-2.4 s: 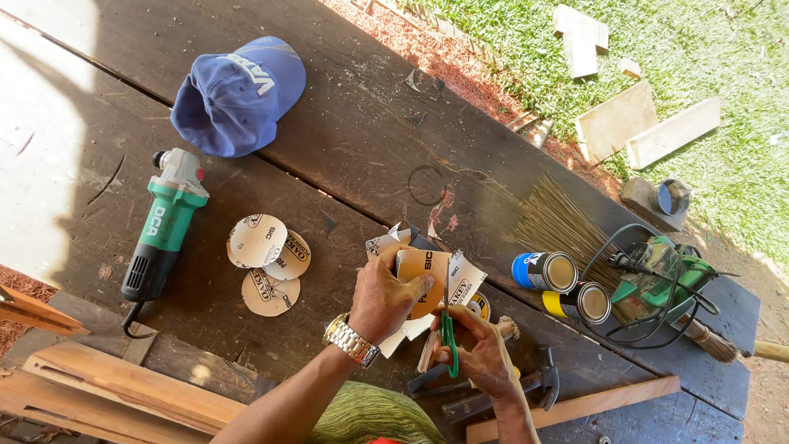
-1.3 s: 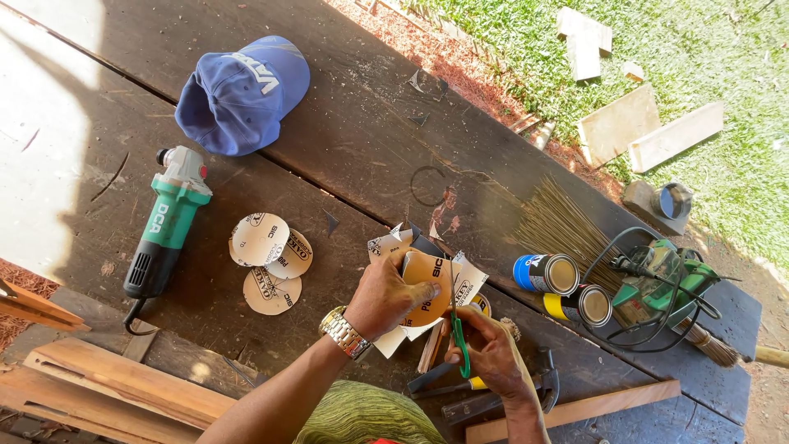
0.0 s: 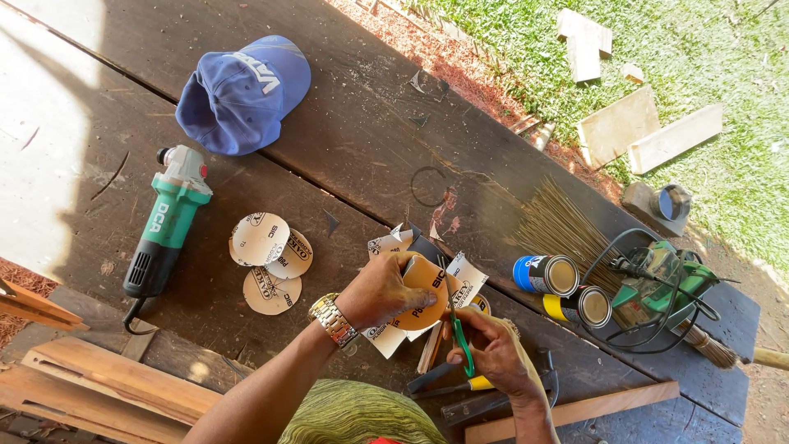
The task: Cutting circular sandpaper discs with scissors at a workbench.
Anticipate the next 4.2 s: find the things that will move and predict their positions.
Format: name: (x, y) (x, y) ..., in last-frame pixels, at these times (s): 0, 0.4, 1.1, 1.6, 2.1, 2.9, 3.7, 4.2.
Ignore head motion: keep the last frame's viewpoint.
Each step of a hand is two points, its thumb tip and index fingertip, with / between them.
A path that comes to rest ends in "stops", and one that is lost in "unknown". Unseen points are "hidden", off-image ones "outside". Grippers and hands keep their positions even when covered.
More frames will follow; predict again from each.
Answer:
green-handled scissors: (456, 323) (455, 321) (455, 322) (459, 304) (445, 300) (450, 322) (454, 321) (458, 326)
left hand: (433, 300)/(427, 283) (431, 304)/(425, 286) (425, 313)/(422, 297) (414, 294)/(421, 280) (407, 265)/(417, 274) (423, 270)/(421, 270) (421, 268)/(427, 270) (428, 275)/(426, 281)
right hand: (453, 348)/(442, 316) (449, 356)/(442, 315) (453, 358)/(446, 320) (447, 332)/(458, 279) (426, 317)/(446, 279) (448, 354)/(441, 314) (444, 354)/(446, 313) (451, 361)/(451, 315)

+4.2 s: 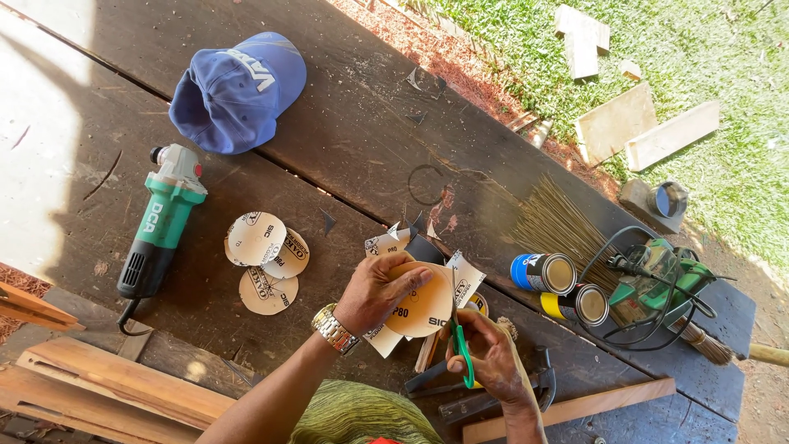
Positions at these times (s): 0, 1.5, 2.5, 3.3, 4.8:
green-handled scissors: (457, 326) (456, 324) (456, 325) (451, 323) (479, 335)
sandpaper disc marked P80: (418, 298) (411, 300) (408, 311) (402, 319) (288, 241)
sandpaper sheet printed Oakey: (423, 249) (423, 249) (423, 249) (423, 249) (441, 260)
left hand: (428, 275)/(426, 280) (426, 277)/(421, 284) (428, 291)/(425, 293) (424, 303)/(417, 303) (423, 261)/(430, 257)
right hand: (450, 361)/(450, 314) (450, 363)/(445, 312) (454, 369)/(446, 318) (448, 360)/(441, 321) (469, 350)/(473, 320)

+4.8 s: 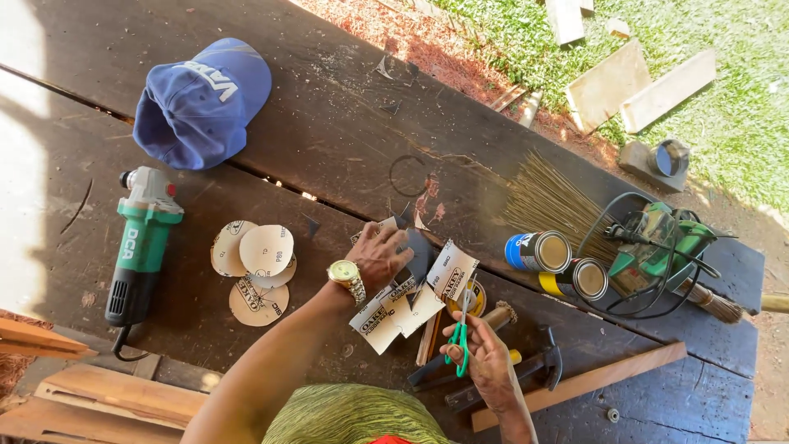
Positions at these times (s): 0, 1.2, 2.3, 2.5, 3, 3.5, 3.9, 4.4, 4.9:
green-handled scissors: (461, 328) (427, 330) (433, 323) (437, 322) (438, 324) (442, 327) (440, 324) (446, 326) (447, 323)
sandpaper sheet printed Oakey: (414, 257) (396, 280) (395, 291) (397, 293) (396, 293) (394, 298) stops
left hand: (400, 258)/(407, 254) (390, 261)/(388, 260) (398, 273)/(394, 273) (398, 275)/(401, 274) (396, 273)/(400, 274) (399, 279)/(403, 278) (395, 276)/(400, 275) (399, 279)/(400, 281) (401, 281)/(401, 284)
right hand: (451, 345)/(455, 313) (417, 360)/(416, 319) (421, 355)/(425, 312) (422, 357)/(425, 315) (429, 358)/(431, 312) (429, 366)/(431, 319) (429, 360)/(431, 316) (437, 366)/(437, 315) (436, 363)/(436, 315)

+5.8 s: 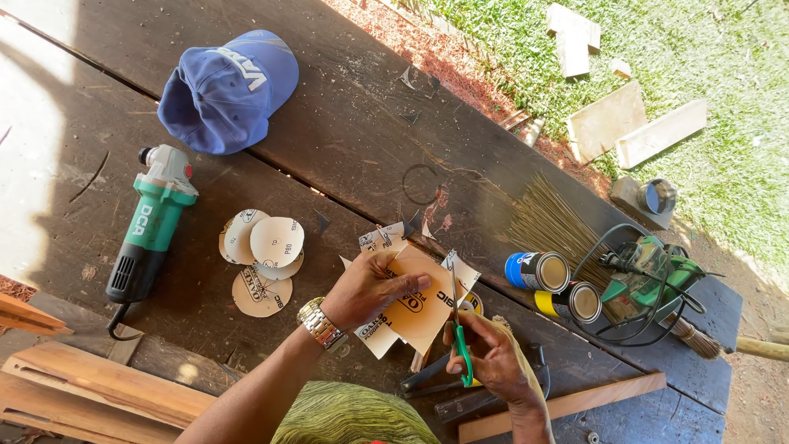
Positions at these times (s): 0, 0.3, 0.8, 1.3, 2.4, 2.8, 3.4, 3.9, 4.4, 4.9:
sandpaper sheet printed Oakey: (414, 298) (411, 302) (407, 305) (405, 307) (401, 314) (398, 314) (395, 318) (395, 318) (396, 320) (396, 325)
left hand: (425, 282)/(421, 283) (425, 287)/(412, 291) (422, 291)/(413, 295) (422, 295)/(417, 296) (421, 305)/(410, 303) (418, 307)/(405, 306) (417, 312)/(408, 309) (417, 313)/(410, 309) (416, 317)/(412, 311) (415, 323)/(416, 313)

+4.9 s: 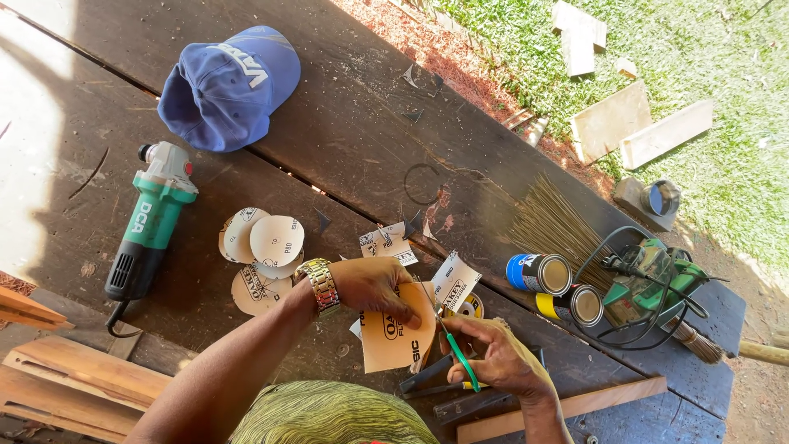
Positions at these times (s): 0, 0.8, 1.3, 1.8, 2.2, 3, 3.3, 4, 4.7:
green-handled scissors: (448, 334) (450, 320) (456, 321) (454, 322) (452, 323) (454, 323) (454, 323) (466, 307) (431, 317)
sandpaper sheet printed Oakey: (396, 326) (409, 292) (413, 292) (410, 296) (407, 299) (406, 302) (406, 306) (399, 298) (401, 286)
left hand: (415, 324)/(416, 314) (408, 291)/(403, 301) (414, 292)/(405, 301) (411, 298)/(401, 303) (407, 299)/(387, 303) (408, 301)/(390, 302) (407, 306)/(398, 305) (391, 300)/(392, 278) (397, 267)/(395, 256)
right hand: (445, 380)/(438, 325) (444, 355)/(441, 313) (450, 354)/(445, 309) (450, 358)/(443, 313) (450, 363)/(440, 315) (452, 362)/(443, 317) (452, 364)/(443, 321) (460, 339)/(458, 284) (416, 344)/(422, 304)

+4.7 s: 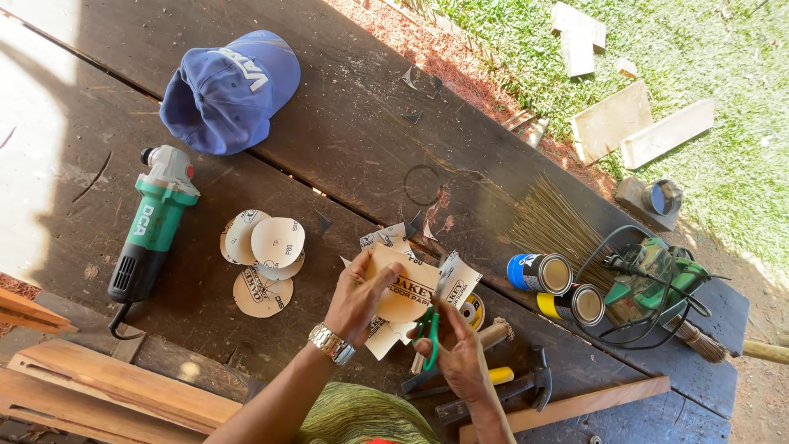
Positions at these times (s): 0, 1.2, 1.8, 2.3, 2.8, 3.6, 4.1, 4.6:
green-handled scissors: (433, 316) (438, 318) (444, 317) (448, 316) (453, 316) stops
left hand: (399, 265)/(397, 255) (410, 257)/(406, 249) (416, 261)/(409, 255) (419, 259)/(412, 251) (424, 265)/(416, 260) (426, 263)/(421, 255) (430, 270)/(419, 269) (428, 269)/(418, 264)
right hand: (418, 342)/(424, 303) (422, 351)/(425, 312) (430, 352)/(434, 312) (435, 351)/(438, 310) (441, 349)/(441, 308) (447, 355)/(443, 309) stops

